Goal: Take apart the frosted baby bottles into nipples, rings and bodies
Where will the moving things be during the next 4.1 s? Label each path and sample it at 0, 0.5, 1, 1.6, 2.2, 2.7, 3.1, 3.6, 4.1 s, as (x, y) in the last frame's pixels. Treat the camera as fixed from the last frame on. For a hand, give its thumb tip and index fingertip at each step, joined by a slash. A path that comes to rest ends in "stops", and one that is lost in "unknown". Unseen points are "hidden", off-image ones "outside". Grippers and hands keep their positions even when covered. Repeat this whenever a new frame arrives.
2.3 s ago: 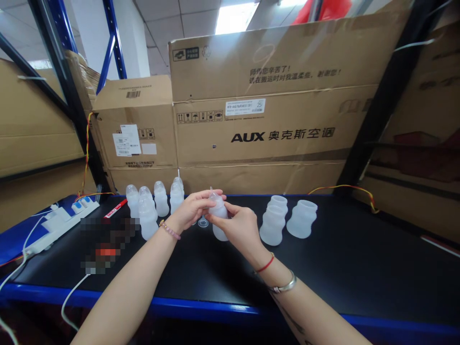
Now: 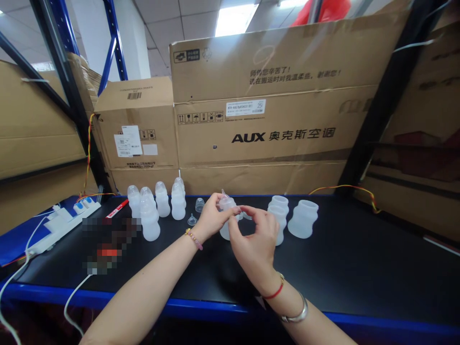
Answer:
frosted bottle body: (227, 228) (227, 228) (236, 223) (247, 215) stops
clear screw ring: (227, 204) (211, 223) (214, 218) (217, 213) (217, 218) (217, 218) (215, 225) (215, 229) (215, 229)
clear silicone nipple: (224, 196) (210, 219) (213, 214) (216, 209) (216, 215) (216, 215) (214, 222) (215, 226) (214, 226)
left hand: (244, 208)/(228, 200) (223, 234)/(216, 224) unknown
right hand: (237, 213)/(242, 206) (249, 213)/(243, 230) (241, 213)/(241, 233) (224, 203)/(223, 223) (219, 209)/(225, 218) (218, 211)/(226, 219) (213, 218)/(223, 225) (211, 224)/(220, 233) (213, 226)/(222, 233)

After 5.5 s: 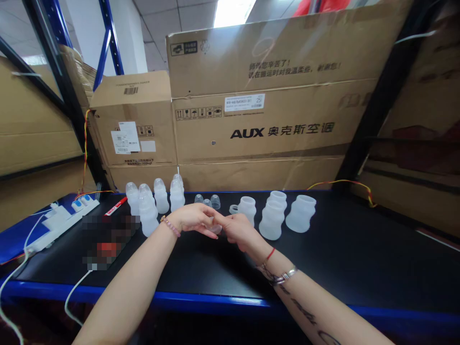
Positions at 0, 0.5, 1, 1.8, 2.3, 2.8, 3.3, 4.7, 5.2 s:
clear screw ring: (216, 228) (218, 225) (217, 226) (215, 221) (211, 220) (203, 205) hidden (214, 219) (212, 202)
clear silicone nipple: (215, 226) (217, 224) (216, 224) (214, 219) (210, 218) (216, 212) (213, 212) (220, 217) (214, 200)
left hand: (215, 230)/(224, 224) (214, 227)/(218, 224) (216, 228)/(217, 226) (218, 221)/(216, 222) (208, 213)/(213, 213) (204, 208)/(215, 201) (218, 212)/(216, 212) (229, 220)/(224, 219) (221, 209)/(215, 199)
right hand: (212, 218)/(225, 226) (211, 215)/(225, 224) (212, 217)/(220, 223) (213, 216)/(223, 219) (214, 214)/(219, 220) (220, 210)/(227, 213) (216, 208)/(224, 212) unknown

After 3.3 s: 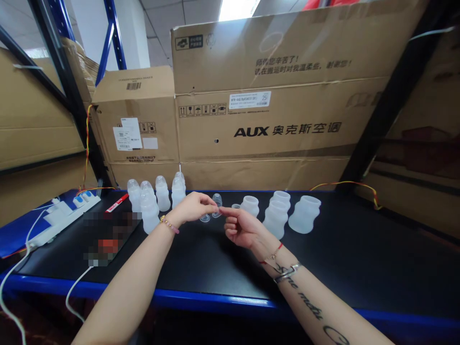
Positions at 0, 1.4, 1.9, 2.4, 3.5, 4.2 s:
clear screw ring: hidden (217, 219) (214, 201) hidden hidden hidden
clear silicone nipple: (216, 212) (223, 217) (217, 199) (194, 224) stops
frosted bottle body: (178, 196) (178, 196) (178, 196) (178, 196) (182, 193) (216, 229)
clear dome cap: (178, 181) (178, 181) (178, 181) (178, 181) (180, 171) (212, 194)
clear screw ring: (178, 188) (178, 188) (178, 188) (178, 188) (180, 178) (214, 206)
clear silicone nipple: (178, 182) (178, 182) (178, 182) (178, 182) (180, 172) (212, 195)
left hand: (221, 211)/(219, 211) (232, 219)/(226, 218) (223, 208)/(217, 198) (232, 218)/(231, 224) (186, 175)/(179, 165) (230, 196)/(219, 193)

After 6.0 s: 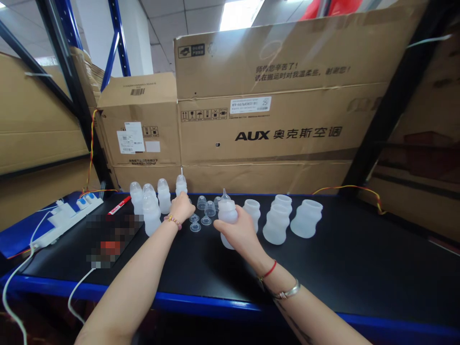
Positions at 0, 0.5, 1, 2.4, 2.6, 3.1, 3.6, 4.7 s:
frosted bottle body: (229, 229) (228, 229) (228, 229) (229, 229) (227, 224) (228, 220) (227, 220) (223, 221)
left hand: (190, 209)/(188, 199) (190, 210)/(191, 205) (192, 209)/(192, 205) (241, 207)/(229, 205) (240, 208)/(221, 206) (232, 207)/(235, 194) (236, 204)/(237, 201) (234, 207)/(232, 200)

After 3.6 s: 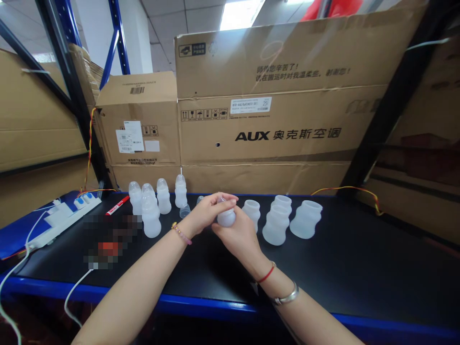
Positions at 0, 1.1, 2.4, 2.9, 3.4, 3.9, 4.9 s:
frosted bottle body: (226, 220) (223, 222) (228, 220) (225, 215) (225, 221) (234, 220) (254, 218)
clear screw ring: (225, 206) (220, 205) (204, 200) (206, 198) (215, 204) (216, 207) (236, 215)
clear silicone nipple: (223, 199) (218, 199) (202, 192) (205, 193) (213, 201) (215, 204) (234, 215)
left hand: (236, 205)/(236, 202) (234, 208)/(232, 200) (223, 200)/(215, 198) (226, 204)/(213, 198) (231, 211)/(219, 207) (227, 221)/(222, 202) (250, 225)/(245, 217)
right hand: (216, 223)/(217, 212) (215, 224)/(215, 215) (217, 219)/(222, 218) (213, 216)/(224, 207) (249, 202)/(249, 209) (275, 204)/(277, 209) (298, 223)/(301, 225)

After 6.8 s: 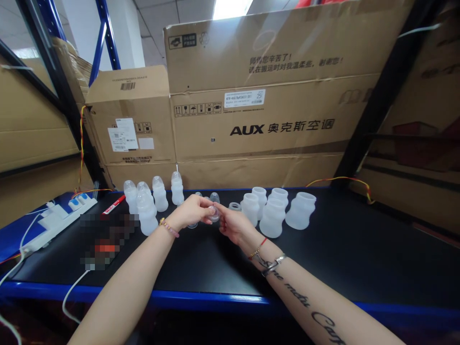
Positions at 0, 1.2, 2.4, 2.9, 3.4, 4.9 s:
clear screw ring: (213, 215) (211, 218) (209, 218) (212, 219) (211, 216) (203, 227)
clear silicone nipple: (213, 213) (210, 216) (209, 216) (211, 217) (210, 212) (205, 222)
left hand: (220, 212)/(222, 213) (211, 215)/(215, 217) (205, 218)/(207, 213) (206, 223)/(211, 220) (210, 217)/(212, 214) (204, 224)/(205, 221)
right hand: (210, 202)/(220, 213) (206, 204)/(221, 219) (205, 208)/(217, 221) (205, 208)/(220, 219) (209, 206)/(217, 214) (207, 224)/(210, 228)

